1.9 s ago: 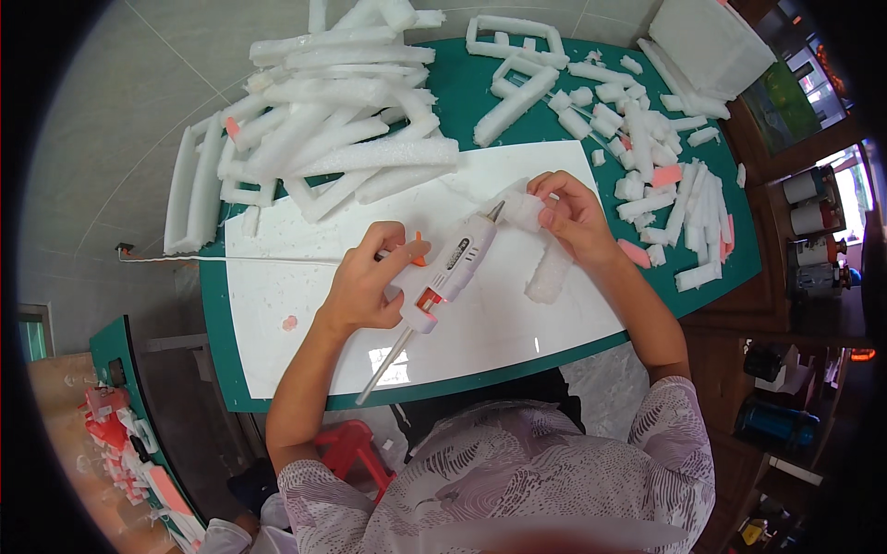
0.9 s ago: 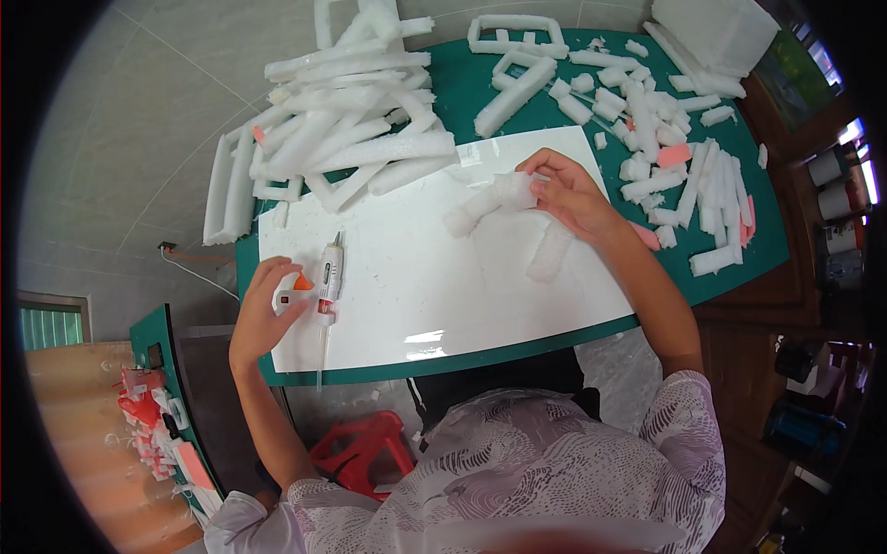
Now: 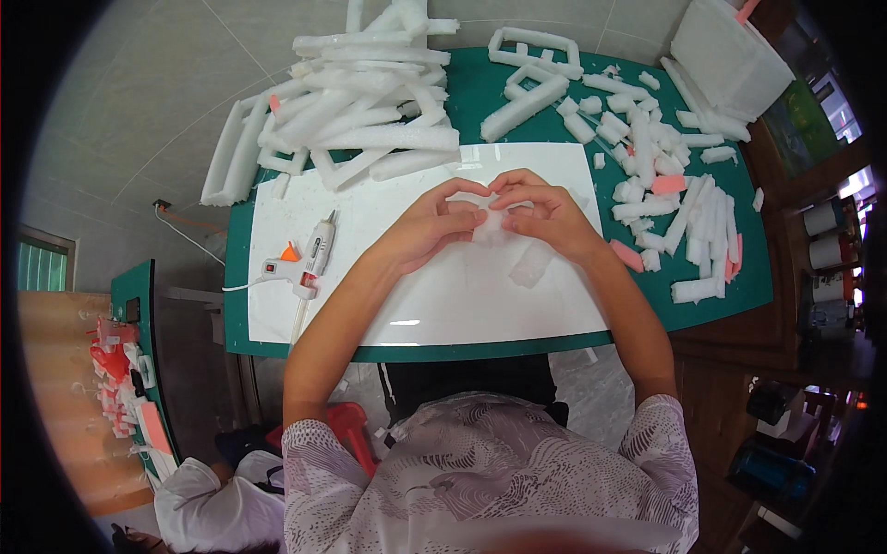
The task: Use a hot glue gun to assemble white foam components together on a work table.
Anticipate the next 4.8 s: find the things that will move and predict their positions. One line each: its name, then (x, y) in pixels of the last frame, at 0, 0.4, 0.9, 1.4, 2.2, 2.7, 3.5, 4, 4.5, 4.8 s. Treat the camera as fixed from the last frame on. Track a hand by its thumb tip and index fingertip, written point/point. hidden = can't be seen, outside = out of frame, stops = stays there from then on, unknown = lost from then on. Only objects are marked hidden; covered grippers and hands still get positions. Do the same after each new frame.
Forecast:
U-shaped white foam assembly: (489, 222) (490, 210) (479, 196) (474, 199) (479, 193) (483, 194) (484, 194) (482, 193) (492, 188) (493, 189)
left hand: (481, 218)/(484, 196) (479, 215)/(474, 184) (437, 196)/(425, 165) (437, 212)/(428, 190) (447, 202)/(442, 179) (439, 206)/(438, 183) stops
right hand: (505, 226)/(492, 211) (505, 217)/(490, 197) (525, 179)/(519, 150) (516, 184)/(510, 164) (519, 183)/(513, 165) (524, 188)/(515, 171) (527, 179)/(521, 163) (527, 185)/(520, 168) (550, 164)/(545, 144) (547, 172)/(540, 154)

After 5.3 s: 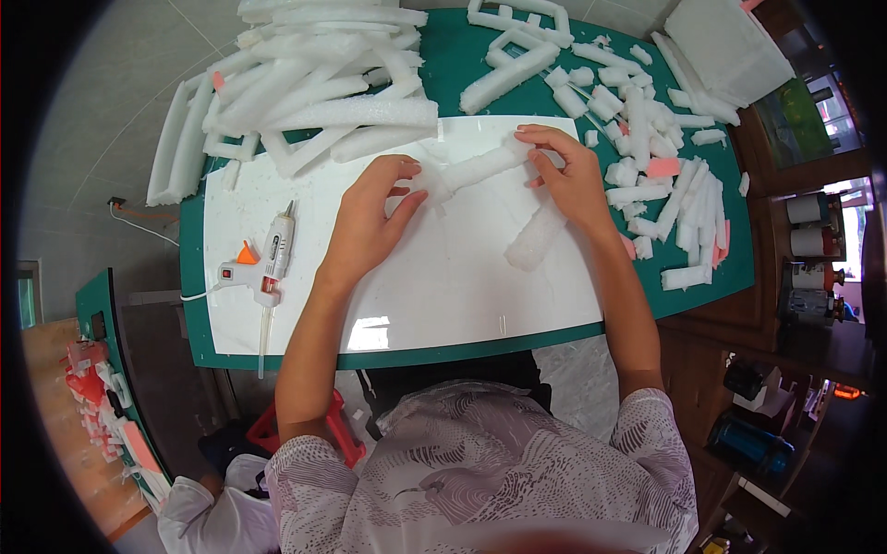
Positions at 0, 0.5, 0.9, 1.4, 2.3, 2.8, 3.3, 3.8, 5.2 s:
left hand: (417, 190)/(414, 168) (416, 196)/(415, 165) (394, 187)/(405, 158) (370, 171)/(377, 165) (344, 169)/(348, 177) (337, 173)/(337, 178) (339, 165)/(333, 169) (350, 166)/(356, 161) (420, 195)/(404, 136)
right hand: (537, 151)/(519, 135) (535, 153)/(518, 135) (532, 150)/(514, 133) (533, 151)/(516, 132) (525, 154)/(505, 138) (520, 152)/(501, 137) (523, 155)/(509, 141) (531, 154)/(514, 137) (542, 155)/(535, 112)

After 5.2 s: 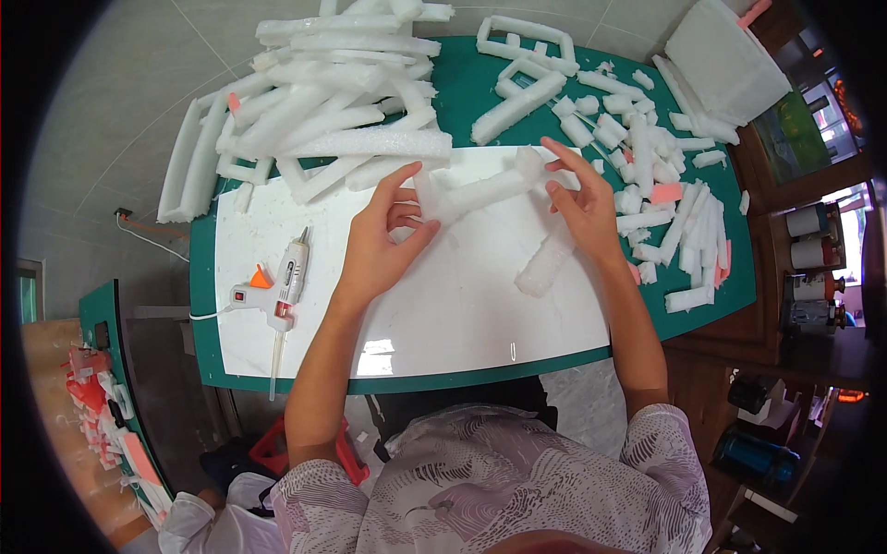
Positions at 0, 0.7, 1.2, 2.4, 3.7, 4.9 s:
U-shaped white foam assembly: (480, 193) (480, 205) (478, 216) (477, 215) (475, 205) (468, 202)
left hand: (433, 225)/(416, 166) (426, 236)/(414, 169) (434, 240)/(409, 177) (430, 236)/(411, 186) (426, 233)/(402, 162) (418, 220)/(409, 167)
right hand: (549, 185)/(544, 143) (529, 211)/(528, 151) (531, 226)/(525, 170) (531, 227)/(524, 176) (531, 212)/(532, 148) (589, 246)/(569, 218)

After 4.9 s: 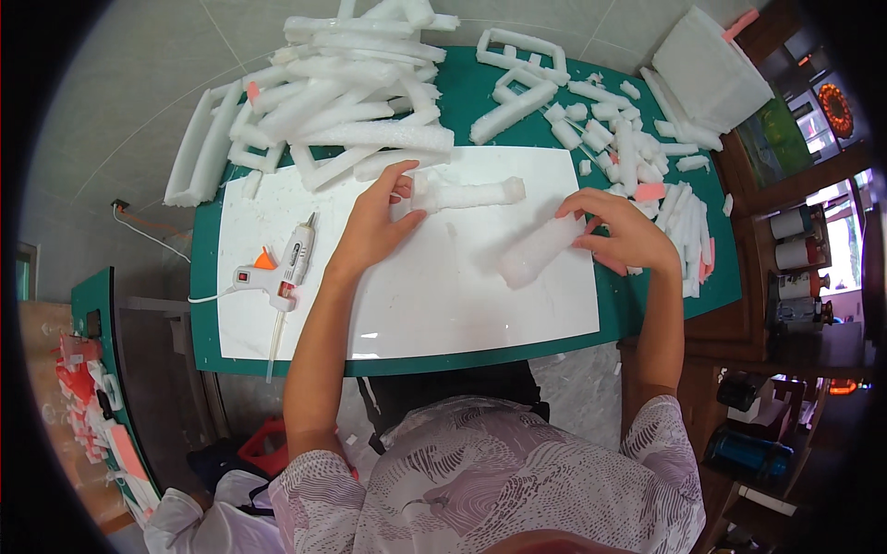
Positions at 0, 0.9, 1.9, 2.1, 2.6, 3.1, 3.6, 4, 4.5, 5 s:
white hot glue gun: (287, 271) (287, 271) (287, 271) (287, 271) (292, 270) (294, 269) (350, 253) (346, 248) (349, 252) (344, 263)
straight white foam strip: (542, 249) (477, 172) (520, 122) (523, 163) (510, 164) stops
left hand: (421, 212)/(414, 162) (424, 209)/(411, 160) (425, 209)/(417, 160) (409, 216)/(404, 168) (255, 292)/(266, 257) (261, 293)/(275, 256) (330, 273)/(341, 233) (338, 268)/(334, 236) (336, 270)/(335, 239) (331, 279)/(334, 240)
right hand: (580, 238)/(562, 212) (523, 188)/(517, 161) (564, 158)/(560, 135) (569, 179)/(567, 154) (458, 198)/(453, 157) (419, 198)/(423, 170) (413, 203)/(417, 177) (411, 207)/(415, 180) (413, 207)/(415, 181) (419, 209)/(420, 165)

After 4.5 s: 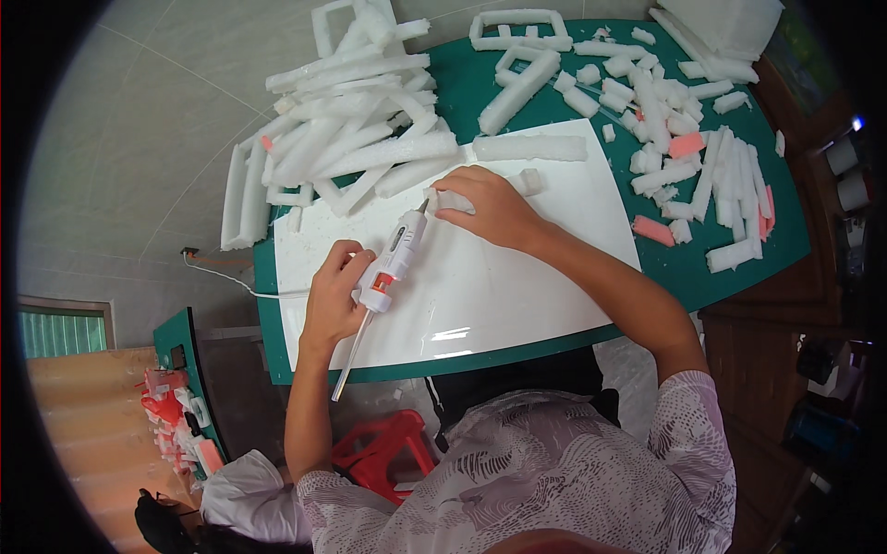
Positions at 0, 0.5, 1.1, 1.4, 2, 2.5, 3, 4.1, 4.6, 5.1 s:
white hot glue gun: (388, 266) (383, 277) (362, 302) (349, 311) (361, 316) (360, 312) (357, 312) (412, 299) stops
U-shaped white foam assembly: (482, 194) (482, 195) (485, 203) (504, 222) (499, 243) (491, 240) (504, 232) (503, 222) stops
left hand: (376, 285)/(370, 257) (372, 294)/(367, 259) (359, 320)/(340, 294) (349, 325)/(329, 301) (359, 330)/(342, 305) (359, 325)/(343, 297) (358, 325)/(342, 297) (387, 318)/(390, 286) (401, 313)/(392, 288) (394, 315)/(388, 287)
right hand: (440, 213)/(437, 187) (444, 214)/(434, 172) (500, 197)/(481, 185) (513, 207)/(482, 216) (532, 254)/(526, 257) (525, 251)/(525, 247) (505, 241)/(505, 224) (506, 240)/(487, 222) (504, 242)/(483, 222) unknown

